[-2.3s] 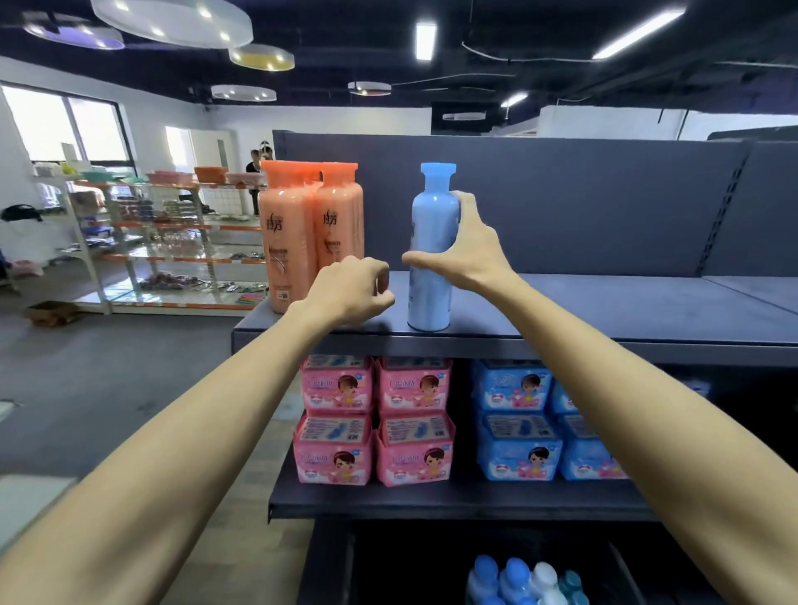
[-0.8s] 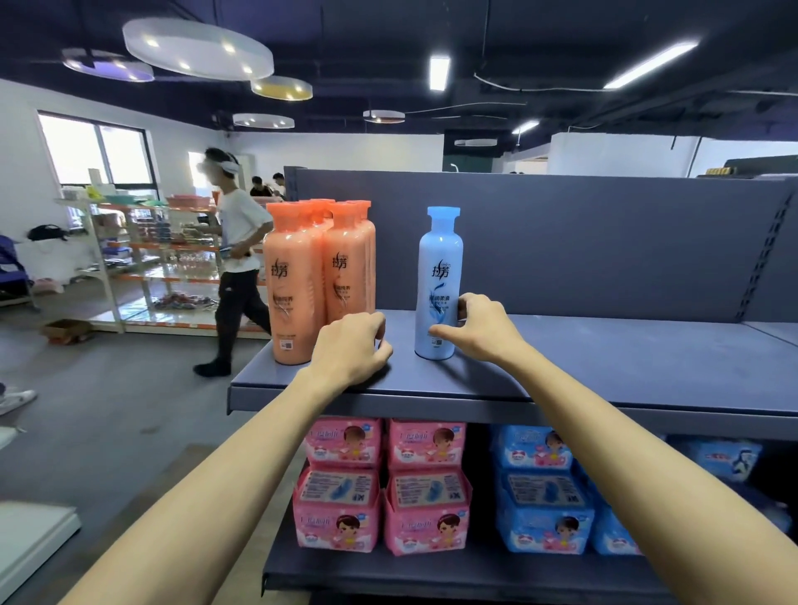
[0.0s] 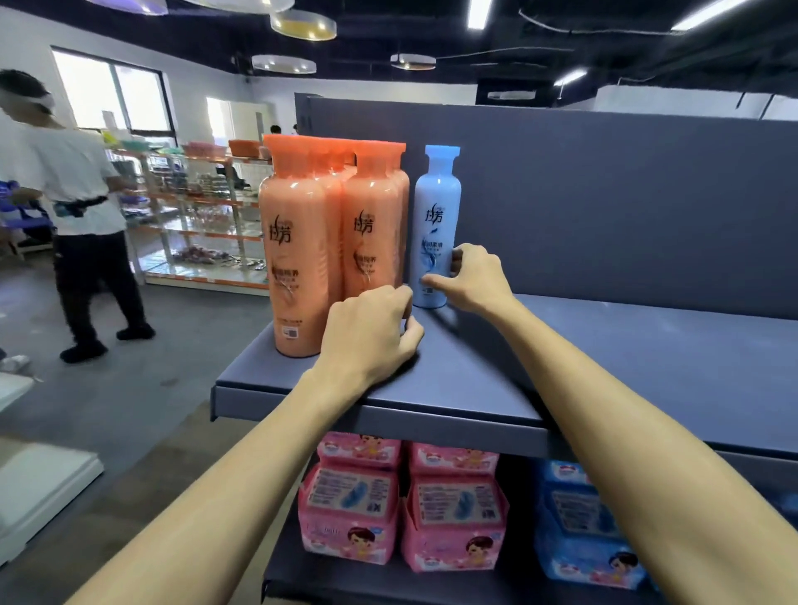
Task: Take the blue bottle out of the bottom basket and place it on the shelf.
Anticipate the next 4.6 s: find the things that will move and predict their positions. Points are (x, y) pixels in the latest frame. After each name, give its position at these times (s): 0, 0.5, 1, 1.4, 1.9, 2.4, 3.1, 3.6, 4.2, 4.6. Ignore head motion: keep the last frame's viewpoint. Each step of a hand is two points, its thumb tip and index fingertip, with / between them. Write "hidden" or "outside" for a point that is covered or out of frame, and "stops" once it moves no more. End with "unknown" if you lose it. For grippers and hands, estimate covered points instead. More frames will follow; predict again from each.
left hand: (412, 316)/(401, 316) (413, 318)/(402, 319) (412, 317)/(399, 317) (405, 314)/(392, 320) (459, 340)/(443, 345) (568, 504)/(545, 499) outside outside outside outside
right hand: (423, 281)/(446, 265) (417, 273)/(439, 262) (425, 282)/(448, 269) (467, 323)/(497, 288) (541, 383)/(555, 334) (627, 538)/(633, 509) outside outside outside outside

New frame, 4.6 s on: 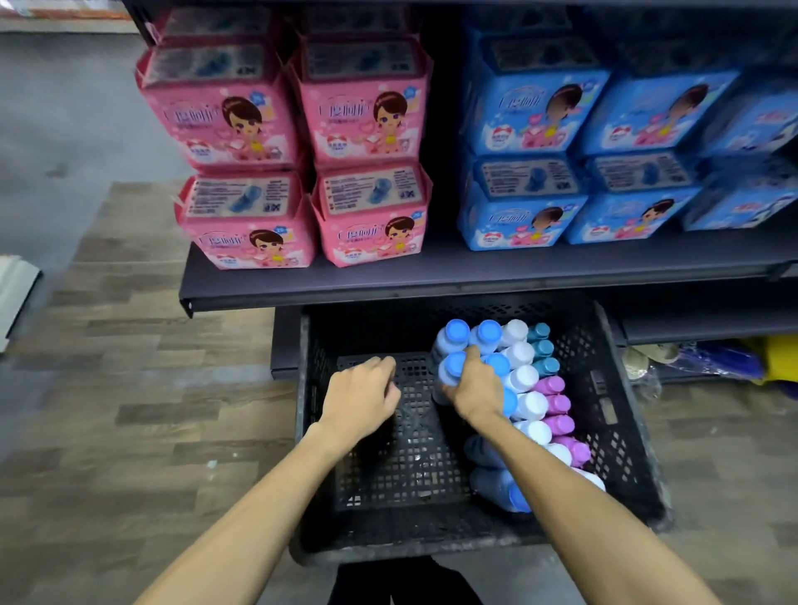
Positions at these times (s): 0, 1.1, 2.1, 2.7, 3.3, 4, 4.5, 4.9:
light blue shampoo bottle: (450, 375) (490, 270) hidden hidden outside outside outside outside
left hand: (394, 382)/(386, 380) (392, 278)/(392, 258) unknown
right hand: (447, 382)/(467, 358) (483, 266)/(505, 192) unknown

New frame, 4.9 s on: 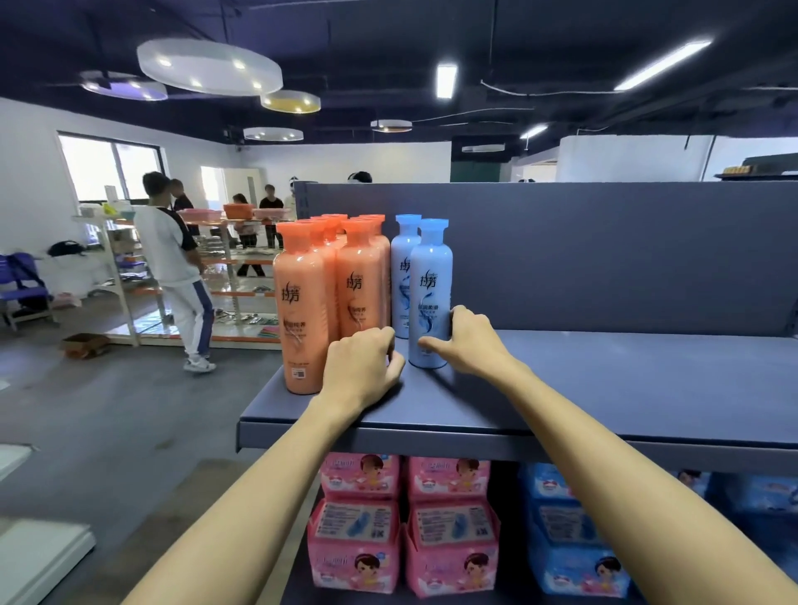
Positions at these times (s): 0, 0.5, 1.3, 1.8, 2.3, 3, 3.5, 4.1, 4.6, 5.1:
light blue shampoo bottle: (430, 294) (413, 285) (408, 284) stops
left hand: (395, 349)/(384, 352) (396, 349)/(386, 352) (398, 348)/(388, 353) (398, 348)/(386, 354) (396, 351)/(384, 358) (520, 503)/(505, 491) outside outside outside outside
right hand: (420, 341)/(449, 331) (407, 332)/(435, 323) (399, 330)/(427, 322) (402, 342)/(426, 333) (436, 357)/(458, 341) (553, 513)/(560, 475) outside outside outside outside

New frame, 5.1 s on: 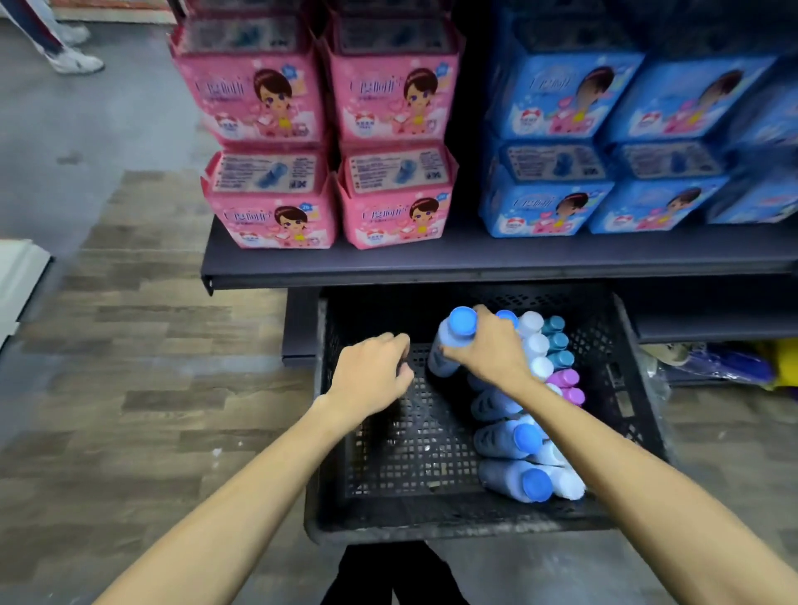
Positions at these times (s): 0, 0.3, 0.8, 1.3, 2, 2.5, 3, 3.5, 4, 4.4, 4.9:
light blue shampoo bottle: (451, 342) (464, 319) (537, 157) hidden hidden hidden hidden outside outside outside hidden
left hand: (407, 362)/(402, 357) (409, 326)/(403, 315) (434, 166)/(417, 147) outside unknown
right hand: (444, 344)/(470, 329) (453, 327)/(479, 298) (523, 156)/(578, 120) unknown

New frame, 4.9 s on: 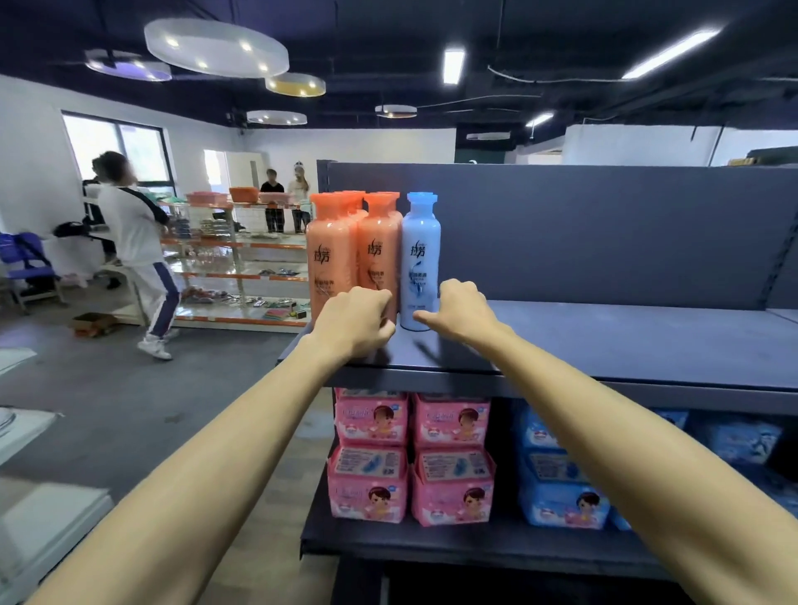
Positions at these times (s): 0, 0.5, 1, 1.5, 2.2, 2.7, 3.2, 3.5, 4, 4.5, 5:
light blue shampoo bottle: hidden hidden hidden outside outside outside outside outside (530, 572) (512, 467) (490, 324)
left hand: (388, 318)/(377, 315) (449, 324)/(439, 317) (475, 365)/(464, 357) (522, 543)/(513, 527) outside outside outside outside (463, 550)/(456, 533) (444, 451)/(436, 438) (426, 325)/(414, 322)
right hand: (418, 313)/(444, 312) (482, 332)/(509, 321) (502, 356)/(519, 338) (580, 570)/(590, 550) outside outside outside outside (522, 565)/(540, 533) (508, 439)/(512, 415) (488, 287)/(495, 274)

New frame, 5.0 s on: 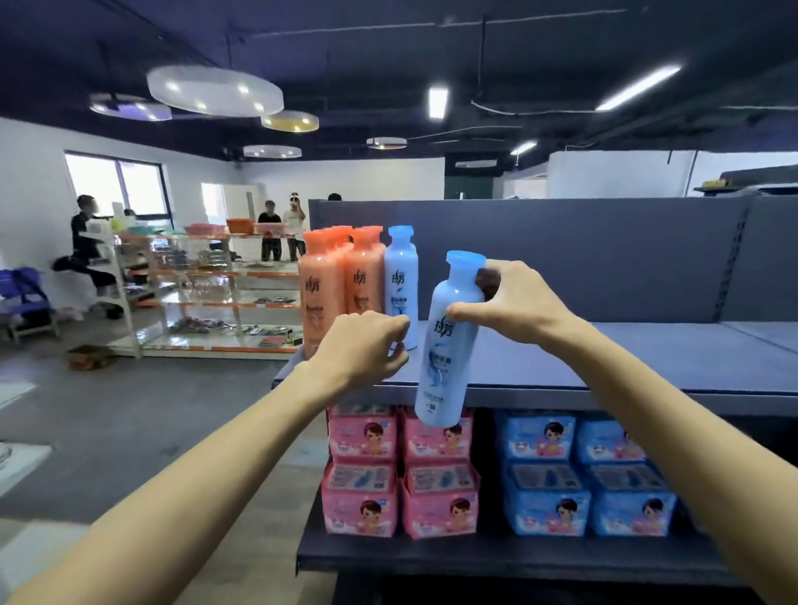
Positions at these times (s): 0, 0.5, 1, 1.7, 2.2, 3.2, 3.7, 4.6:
light blue shampoo bottle: (449, 339) (440, 304) (422, 302) (410, 302) (401, 297) (399, 296) (399, 296) hidden
left hand: (402, 343)/(392, 340) (384, 295)/(374, 290) (381, 296)/(371, 294) (378, 338)/(368, 336) (371, 340)/(361, 337) (448, 367)/(446, 363) (499, 507)/(494, 501) outside
right hand: (450, 309)/(456, 297) (437, 271)/(464, 271) (420, 272)/(448, 271) (403, 365)/(419, 353) (397, 356)/(411, 343) (476, 418)/(485, 390) (549, 575)/(553, 548) outside

